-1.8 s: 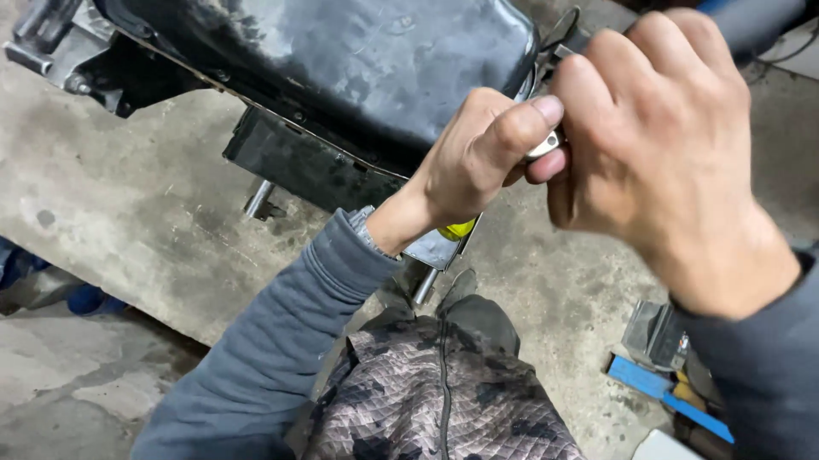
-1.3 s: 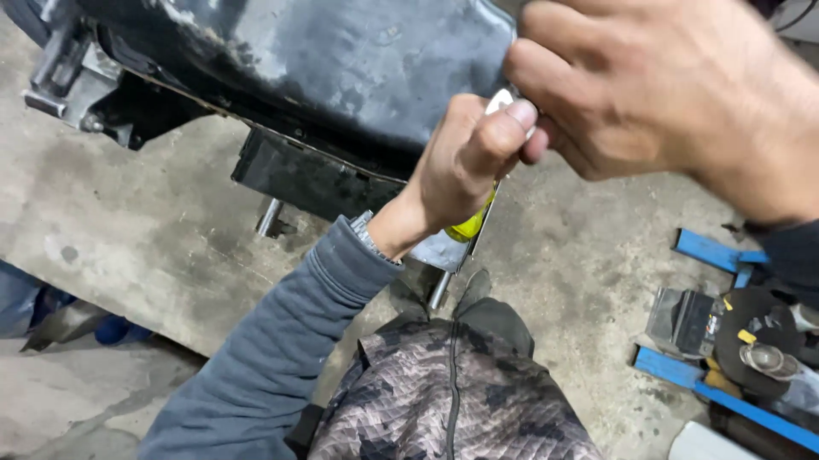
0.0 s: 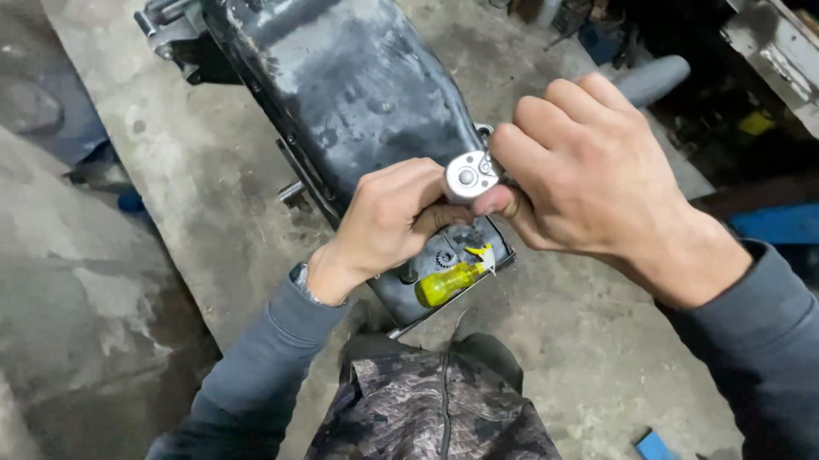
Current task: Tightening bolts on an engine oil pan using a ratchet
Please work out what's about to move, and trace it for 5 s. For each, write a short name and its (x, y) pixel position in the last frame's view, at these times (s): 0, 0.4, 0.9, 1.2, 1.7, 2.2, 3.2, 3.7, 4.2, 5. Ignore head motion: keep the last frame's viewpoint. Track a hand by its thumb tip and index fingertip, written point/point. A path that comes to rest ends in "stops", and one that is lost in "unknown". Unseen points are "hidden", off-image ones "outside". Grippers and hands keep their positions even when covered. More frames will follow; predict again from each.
ratchet wrench with gray handle: (476, 175) (474, 182) (477, 188) (472, 183) (480, 179) (469, 174) (474, 158) (513, 115) (522, 120) (514, 119)
left hand: (472, 215)/(447, 203) (482, 217)/(455, 214) (465, 209)/(453, 220) (453, 214)/(444, 220) (451, 212)/(448, 216) (447, 215)/(445, 222) (452, 204)/(466, 195) (482, 185)/(508, 163) (527, 150)/(516, 161) (522, 149)/(507, 155)
right hand: (474, 204)/(527, 166) (483, 177)/(488, 148) (481, 185)/(541, 205) (489, 172)/(464, 142) (461, 182)/(534, 170) (504, 167)/(454, 132) (490, 174)/(536, 167) (541, 109)/(559, 83) (529, 85)/(475, 122) (526, 135)/(469, 119)

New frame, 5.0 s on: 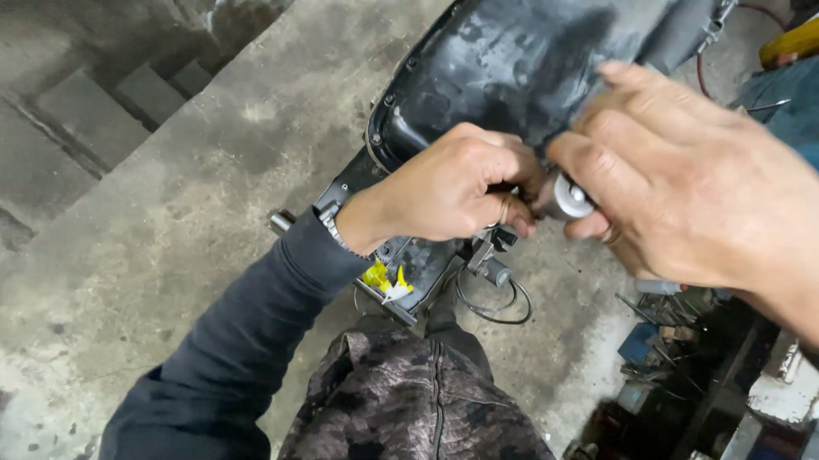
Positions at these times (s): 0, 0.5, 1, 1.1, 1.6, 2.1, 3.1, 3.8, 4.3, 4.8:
ratchet wrench with gray handle: (572, 195) (584, 190) (585, 189) (585, 193) (584, 188) (588, 192) (604, 150) (593, 107) (581, 123) (586, 118)
left hand: (539, 225)/(528, 211) (526, 202)/(546, 210) (533, 211)/(545, 215) (539, 215)/(538, 214) (520, 194)/(545, 203) (508, 193)/(527, 209) (571, 177)/(585, 192) (608, 145)/(576, 168) (586, 169)/(577, 169) (590, 170)/(561, 176)
right hand: (560, 211)/(556, 143) (575, 212)/(622, 195) (580, 195)/(574, 142) (578, 192)/(584, 144) (573, 206)/(607, 158) (578, 196)/(624, 188) (612, 107)/(614, 116) (613, 111)/(590, 89) (605, 128)/(635, 100) (597, 115)/(592, 85)

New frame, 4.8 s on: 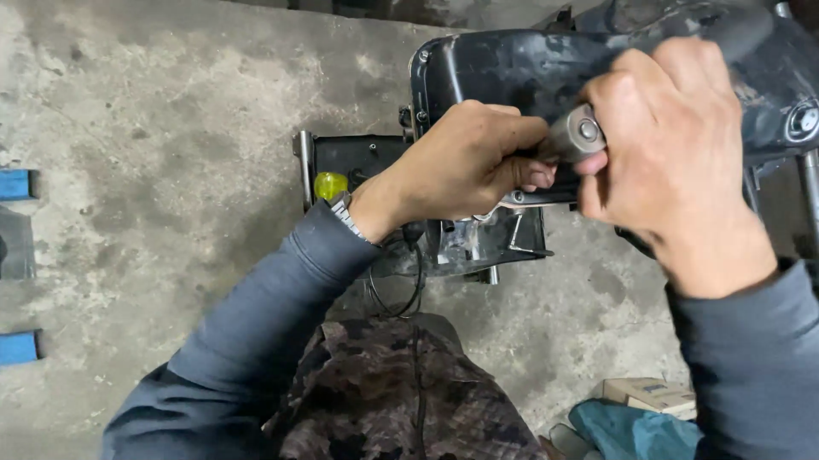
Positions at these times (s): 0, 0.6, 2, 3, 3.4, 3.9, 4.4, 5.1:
ratchet wrench with gray handle: (584, 130) (576, 141) (630, 154) (654, 146) (649, 166) (651, 136) (632, 133) (667, 159)
left hand: (554, 174)/(529, 166) (547, 175)/(519, 175) (562, 177)/(565, 176) (683, 140)/(650, 172) (672, 136)/(630, 164) (692, 147)/(652, 182) (672, 138)/(647, 168) (686, 138)/(636, 168)
right hand: (593, 146)/(608, 109) (586, 123)/(553, 76) (630, 159)/(675, 135) (637, 136)/(679, 131) (664, 161)/(672, 203) (657, 145)/(693, 151) (645, 147)/(670, 120) (662, 169)/(693, 171)

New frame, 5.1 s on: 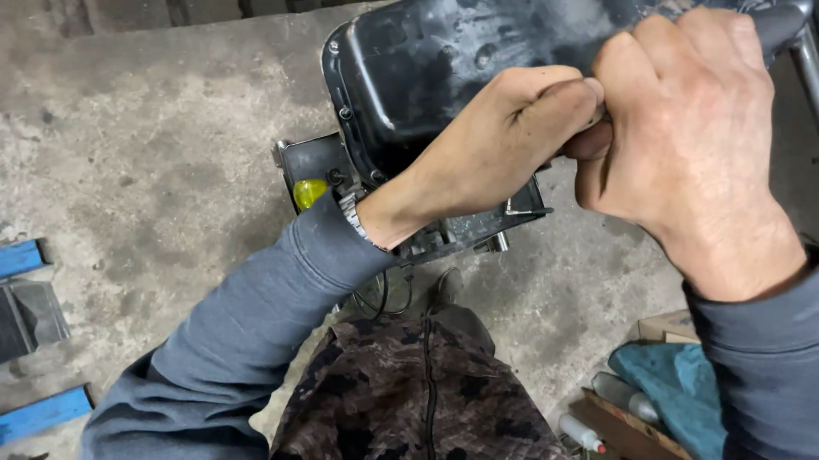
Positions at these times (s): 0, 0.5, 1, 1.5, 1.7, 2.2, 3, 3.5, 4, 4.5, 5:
ratchet wrench with gray handle: (596, 112) (581, 136) (621, 124) (655, 82) (655, 90) (656, 93) (664, 77) (644, 65) (649, 75) (755, 61) (746, 48)
left hand: (593, 92)/(549, 136) (596, 114)/(552, 152) (570, 142)/(561, 149) (619, 131)/(630, 120) (658, 133)/(635, 118) (619, 129)/(596, 137) (614, 111)/(620, 126) (604, 120)/(599, 118) (609, 119)/(611, 123) (699, 102)/(676, 103) (745, 96)/(724, 95)
right hand: (607, 119)/(638, 115) (588, 142)/(632, 164) (626, 144)/(649, 86) (686, 74)/(677, 57) (675, 60)/(643, 42) (654, 95)/(706, 107) (681, 71)/(710, 98) (649, 78)/(692, 42) (681, 68)/(720, 87) (800, 98)/(818, 87) (730, 79)/(770, 25)

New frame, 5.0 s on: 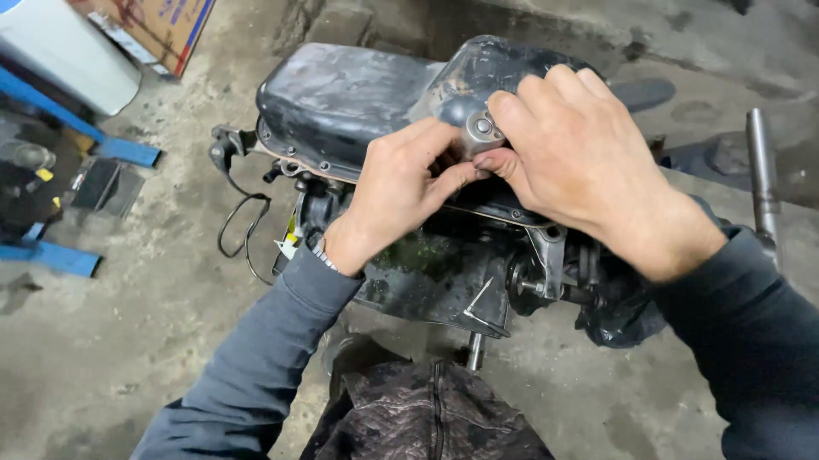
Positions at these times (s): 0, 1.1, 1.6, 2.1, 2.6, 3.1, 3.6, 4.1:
ratchet wrench with gray handle: (482, 129) (481, 130) (485, 134) (472, 117) (458, 99) (471, 130) (466, 129) (500, 132)
left hand: (478, 167)/(460, 158) (476, 159)/(448, 166) (481, 167)/(458, 168) (419, 100)/(411, 98) (456, 133)/(440, 137) (463, 156)/(445, 162) (451, 148)/(434, 161) (474, 152)/(472, 157)
right hand: (480, 155)/(513, 124) (484, 141)/(520, 131) (500, 142)/(523, 131) (472, 60)/(478, 48) (471, 118)/(494, 95) (481, 142)/(509, 134) (490, 142)/(499, 150) (466, 150)/(550, 147)

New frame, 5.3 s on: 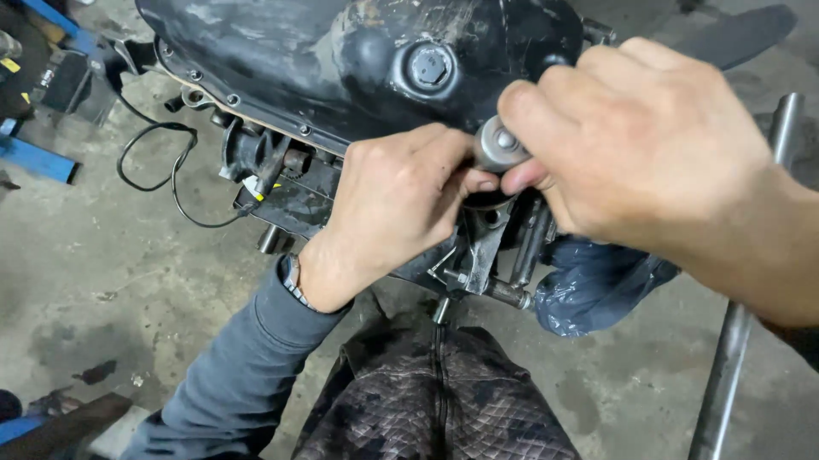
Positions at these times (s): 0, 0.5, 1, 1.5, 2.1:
ratchet wrench with gray handle: (504, 142) (509, 141) (496, 156) (526, 158) (517, 147)
left hand: (495, 168)/(466, 162) (483, 167)/(461, 164) (488, 177)/(449, 170) (492, 173)/(465, 167) (494, 173)/(461, 173)
right hand: (500, 134)/(542, 114) (539, 111)/(555, 148) (516, 118)/(525, 116) (508, 121)/(568, 153) (488, 143)/(548, 123)

